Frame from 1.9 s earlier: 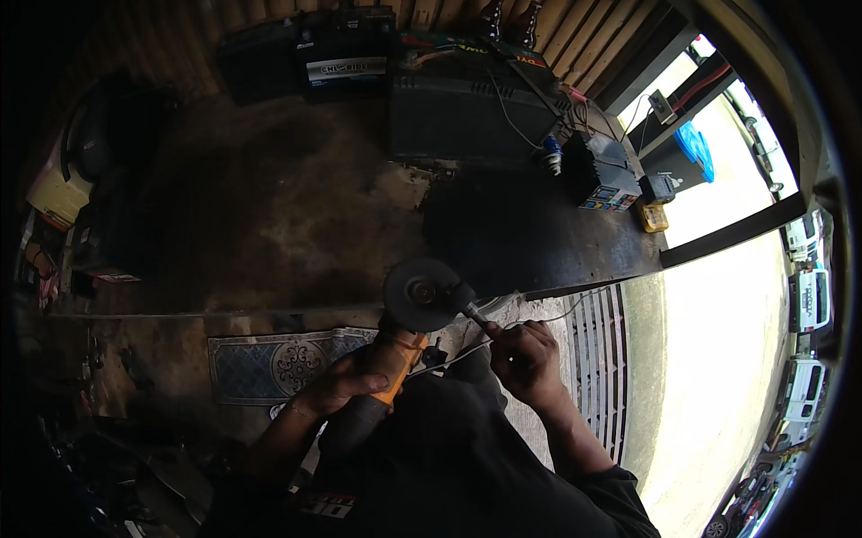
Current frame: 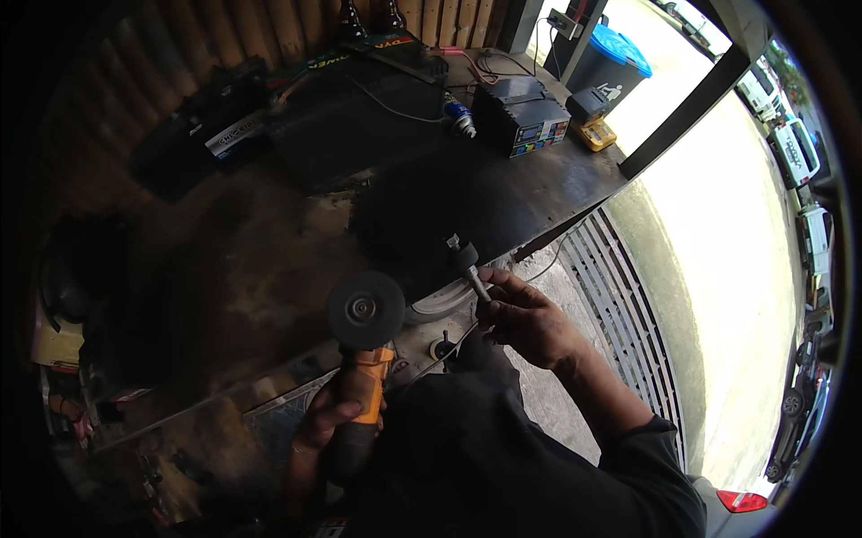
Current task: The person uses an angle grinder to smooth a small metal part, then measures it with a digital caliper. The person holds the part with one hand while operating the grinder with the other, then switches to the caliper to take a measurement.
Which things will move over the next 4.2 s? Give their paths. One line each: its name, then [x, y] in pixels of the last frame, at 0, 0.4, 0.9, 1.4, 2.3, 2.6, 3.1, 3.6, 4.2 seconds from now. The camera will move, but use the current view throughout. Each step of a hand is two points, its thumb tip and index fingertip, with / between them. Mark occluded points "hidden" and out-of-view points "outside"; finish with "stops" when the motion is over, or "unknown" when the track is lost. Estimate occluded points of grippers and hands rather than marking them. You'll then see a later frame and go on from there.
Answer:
orange angle grinder: [361, 373] [367, 369] [368, 370] [341, 360] [377, 367] stops
small metal shaft with black collar: [473, 274] [472, 289] [473, 294] [472, 292] [438, 299] stops
left hand: [356, 409]/[375, 377] [361, 404]/[379, 373] [363, 404]/[380, 375] [338, 390]/[355, 360] [373, 403]/[389, 375] stops
right hand: [493, 305]/[474, 278] [499, 325]/[478, 283] [497, 324]/[479, 287] [499, 325]/[483, 289] [472, 320]/[448, 294] [473, 319]/[454, 306] [479, 314]/[459, 307] [472, 318]/[459, 311] [472, 318]/[461, 315]

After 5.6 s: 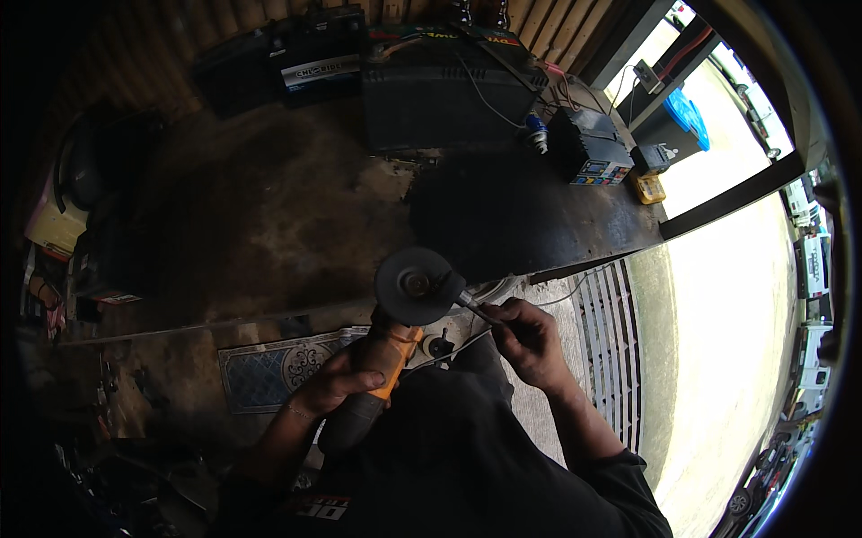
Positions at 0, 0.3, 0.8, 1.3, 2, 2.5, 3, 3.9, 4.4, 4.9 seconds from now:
small metal shaft with black collar: [467, 300] [477, 304] [482, 290] [489, 278] [486, 286] [472, 286] stops
right hand: [494, 328]/[485, 319] [500, 335]/[490, 320] [503, 318]/[491, 292] [520, 311]/[497, 272] [502, 323]/[493, 293] [488, 318]/[478, 299] [483, 319]/[477, 298] [487, 319]/[479, 298] stops

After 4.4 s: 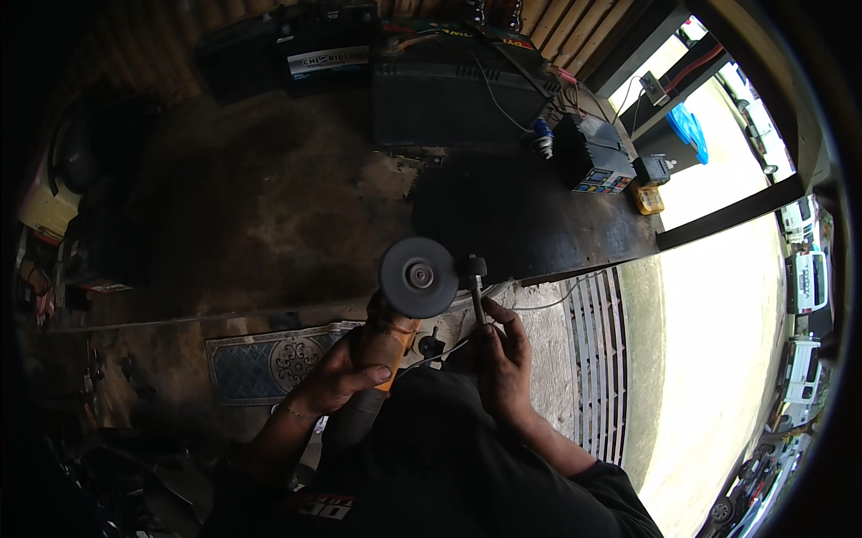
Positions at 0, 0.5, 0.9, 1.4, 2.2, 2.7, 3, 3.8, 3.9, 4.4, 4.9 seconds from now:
right hand: [487, 325]/[483, 303] [486, 328]/[485, 301] [482, 327]/[483, 304] [484, 333]/[480, 311] [507, 328]/[496, 304] [503, 325]/[497, 306] [490, 329]/[486, 304] [490, 329]/[491, 303] [489, 328]/[488, 305] [489, 325]/[486, 305] [491, 322]/[488, 304]

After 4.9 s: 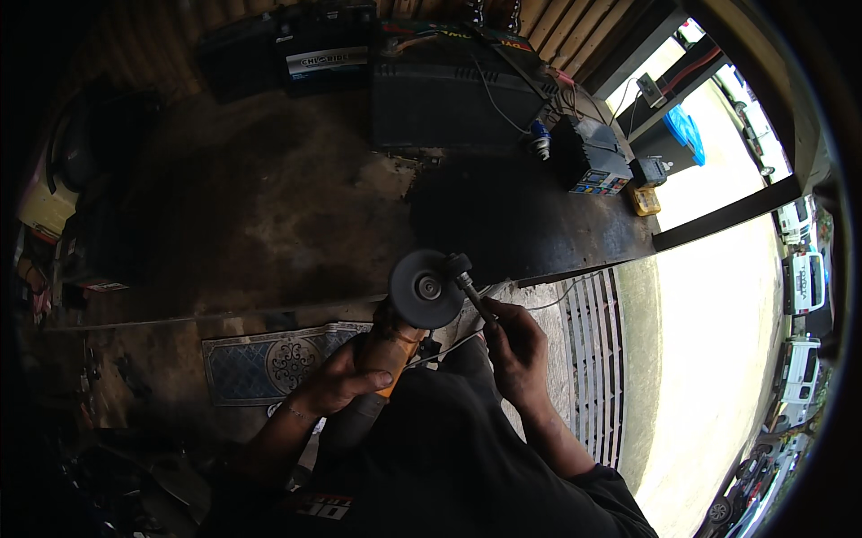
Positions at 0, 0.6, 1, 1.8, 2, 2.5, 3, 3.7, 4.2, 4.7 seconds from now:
small metal shaft with black collar: [469, 286] [470, 288] [471, 288] [474, 287] [472, 288] [473, 290] [472, 292] [470, 292] [532, 292] [510, 306]
right hand: [488, 322]/[485, 304] [489, 321]/[485, 305] [491, 322]/[486, 305] [493, 320]/[488, 305] [491, 322]/[487, 306] [493, 323]/[489, 307] [494, 323]/[488, 309] [491, 325]/[485, 310] [551, 324]/[529, 305] [533, 336]/[512, 314]

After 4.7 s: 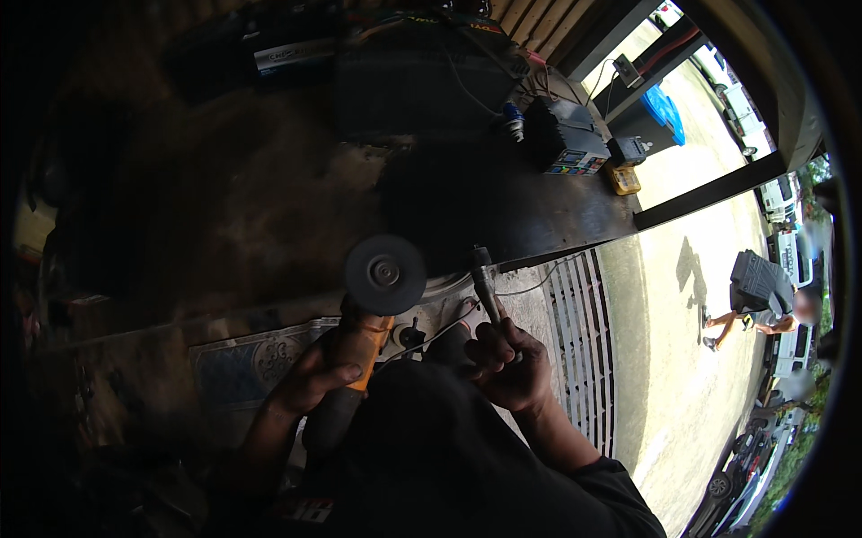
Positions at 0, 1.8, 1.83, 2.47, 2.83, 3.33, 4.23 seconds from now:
small metal shaft with black collar: [488, 291] [439, 293] [435, 294] [436, 292] [436, 290] [434, 292] [432, 297]
right hand: [513, 320]/[489, 299] [472, 328]/[460, 300] [472, 327]/[460, 300] [471, 325]/[461, 304] [468, 328]/[458, 306] [465, 330]/[455, 308] [459, 336]/[448, 311]

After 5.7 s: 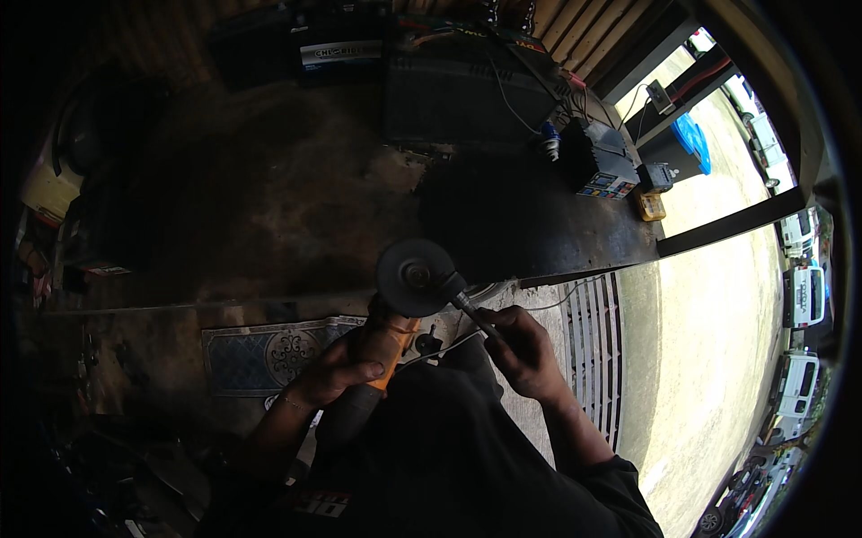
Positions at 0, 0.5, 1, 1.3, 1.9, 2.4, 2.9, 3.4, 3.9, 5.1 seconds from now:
orange angle grinder: [385, 340] [386, 341] [387, 344] [387, 344] [386, 341] [383, 340] [386, 339] [388, 343] [387, 345] [353, 281]
small metal shaft with black collar: [463, 303] [464, 305] [460, 304] [461, 303] [463, 306] [461, 309] [530, 274] [516, 294] [482, 297] [419, 250]
left hand: [381, 370]/[394, 340] [380, 372]/[395, 343] [382, 373]/[395, 343] [381, 374]/[395, 342] [378, 371]/[392, 337] [377, 368]/[391, 340] [380, 372]/[394, 341] [382, 374]/[396, 341] [382, 375]/[395, 338] [336, 295]/[373, 291]
right hand: [489, 341]/[483, 326] [484, 344]/[483, 329] [479, 344]/[478, 327] [478, 345]/[476, 329] [477, 347]/[478, 331] [482, 345]/[482, 326] [557, 317]/[536, 287] [535, 338]/[522, 291] [507, 352]/[490, 305] [375, 279]/[402, 269]

